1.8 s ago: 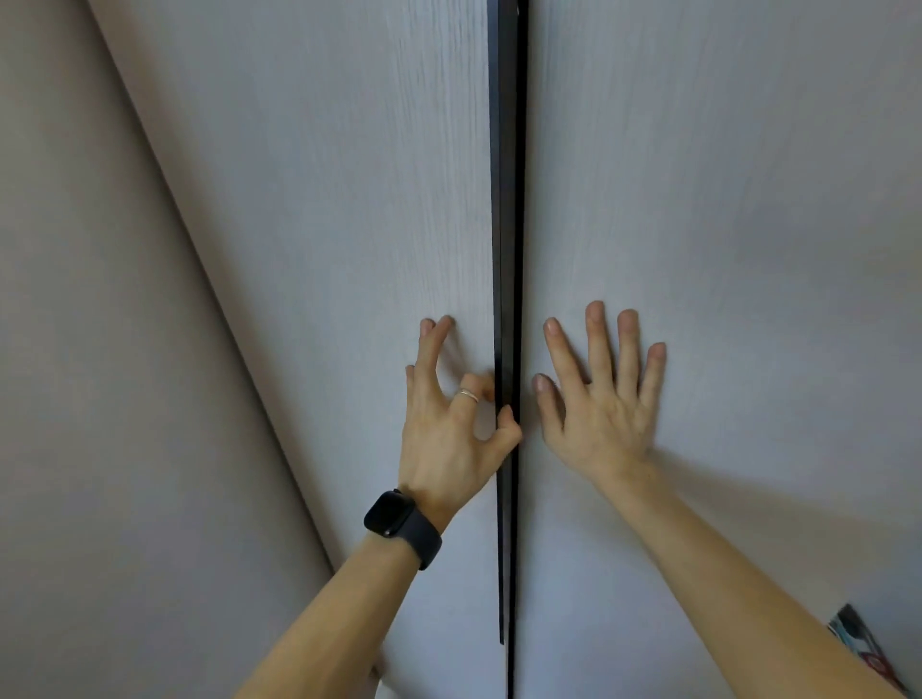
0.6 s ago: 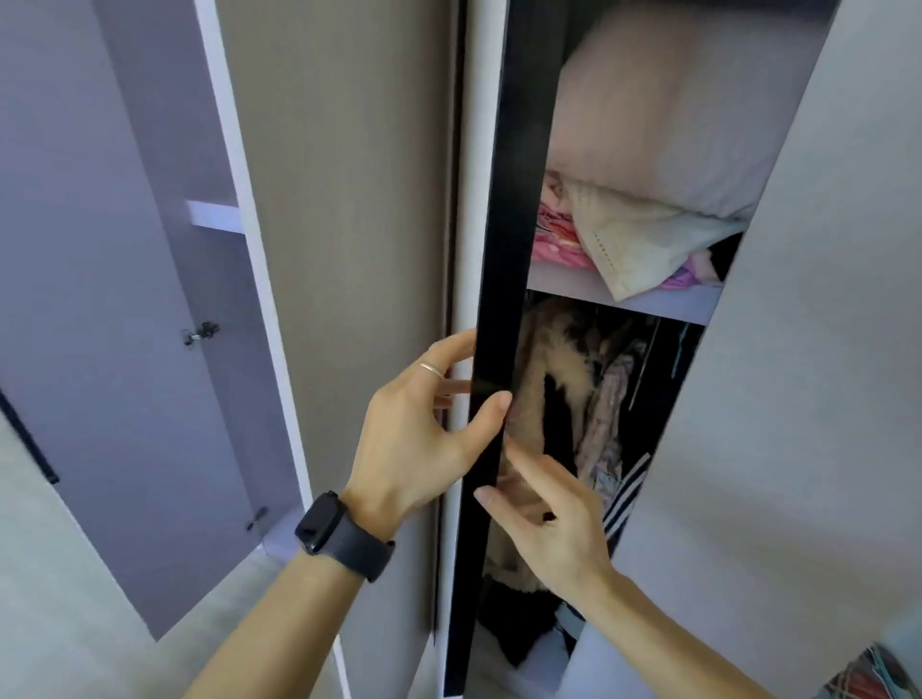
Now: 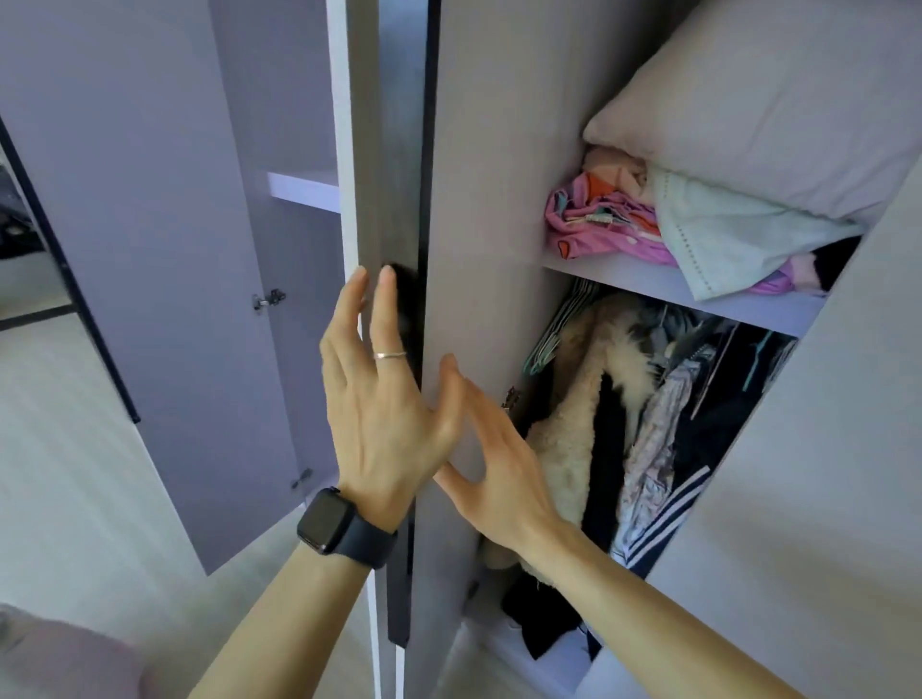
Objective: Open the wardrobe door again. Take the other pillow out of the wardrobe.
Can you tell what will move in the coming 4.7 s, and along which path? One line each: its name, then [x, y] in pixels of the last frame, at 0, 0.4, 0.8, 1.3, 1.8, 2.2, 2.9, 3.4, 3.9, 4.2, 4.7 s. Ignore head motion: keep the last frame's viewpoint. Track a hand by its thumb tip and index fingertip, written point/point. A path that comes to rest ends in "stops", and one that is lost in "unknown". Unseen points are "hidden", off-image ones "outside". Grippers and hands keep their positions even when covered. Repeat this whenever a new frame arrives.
wardrobe door with black handle: [454, 346] [555, 81] stops
plain wardrobe door without handle: [814, 504] [814, 504] [814, 504] outside outside outside outside outside outside stops
pink pillow with bow patch: [785, 108] [785, 108] [785, 108] [785, 108] [785, 108] [785, 108] [785, 108] [785, 108] [785, 108] [785, 108] [863, 145]
left hand: [448, 358]/[400, 280] [609, 412]/[610, 373] [768, 403]/[751, 365] [791, 381]/[780, 376] [811, 411]/[789, 413] [849, 486]/[859, 493] outside outside [833, 550]/[858, 524] [838, 333]/[855, 299] [836, 174]/[790, 131]
right hand: [427, 448]/[458, 372] [685, 455]/[688, 418] [902, 408]/[920, 373] [866, 393]/outside [864, 446]/outside [796, 591]/[873, 559] outside outside outside outside outside

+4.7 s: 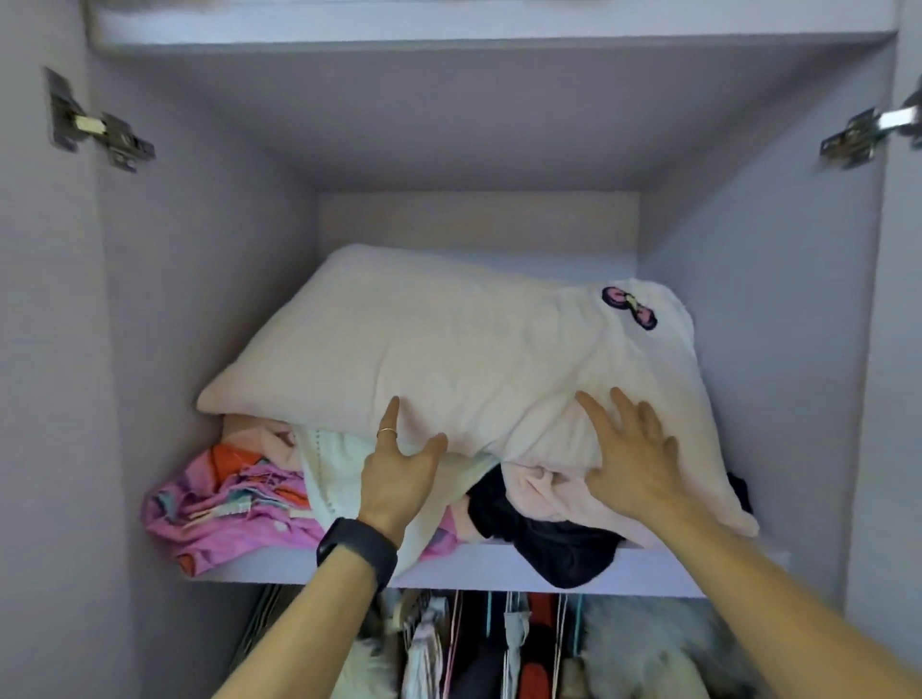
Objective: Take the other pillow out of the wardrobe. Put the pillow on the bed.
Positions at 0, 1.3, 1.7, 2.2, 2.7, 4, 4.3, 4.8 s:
pink pillow with bow patch: [483, 368] [496, 483] [500, 475] [542, 490] outside hidden hidden hidden
left hand: [439, 432]/[394, 391] [372, 423]/[308, 407] [376, 384]/[296, 384] [438, 378]/[369, 342] [648, 652]/[530, 522] unknown
right hand: [584, 466]/[586, 390] [496, 350]/[528, 320] [491, 328]/[537, 329] [587, 356]/[664, 301] outside unknown

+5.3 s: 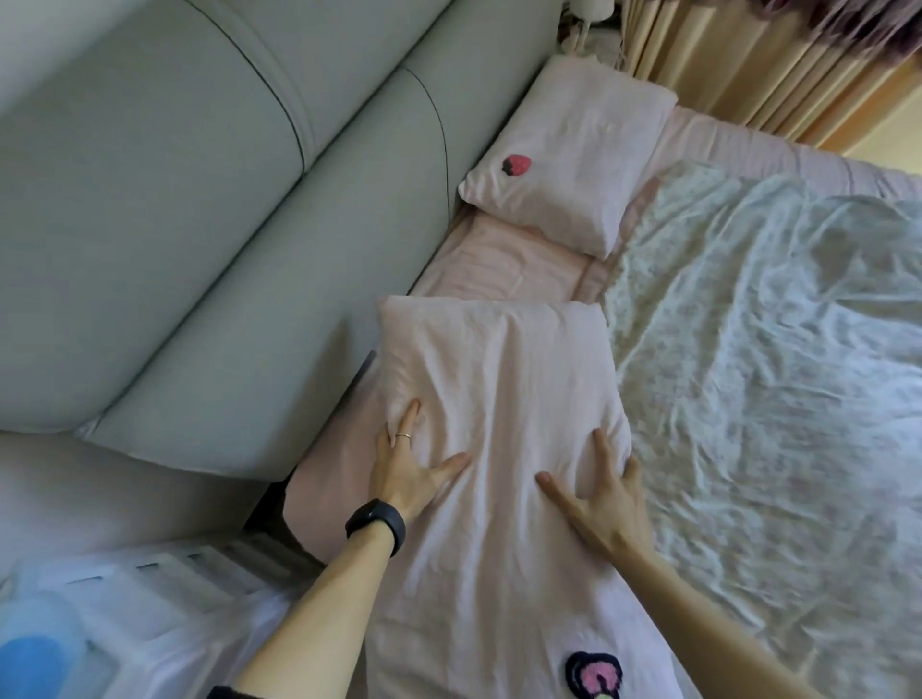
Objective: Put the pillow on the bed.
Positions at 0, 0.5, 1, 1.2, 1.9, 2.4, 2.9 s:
pink pillow with bow patch: [504, 504] [482, 411] [481, 342] [478, 337] [475, 352] [468, 346] [458, 349]
left hand: [470, 454]/[417, 396] [452, 352]/[422, 305] [446, 299]/[428, 267] [449, 345]/[430, 317] [408, 378]/[358, 370] [388, 375]/[356, 344] [420, 416]/[396, 388]
right hand: [543, 472]/[600, 430] [513, 374]/[564, 361] [510, 336]/[549, 327] [473, 346]/[501, 316] [468, 409]/[514, 384] [449, 402]/[490, 371] [441, 416]/[450, 379]

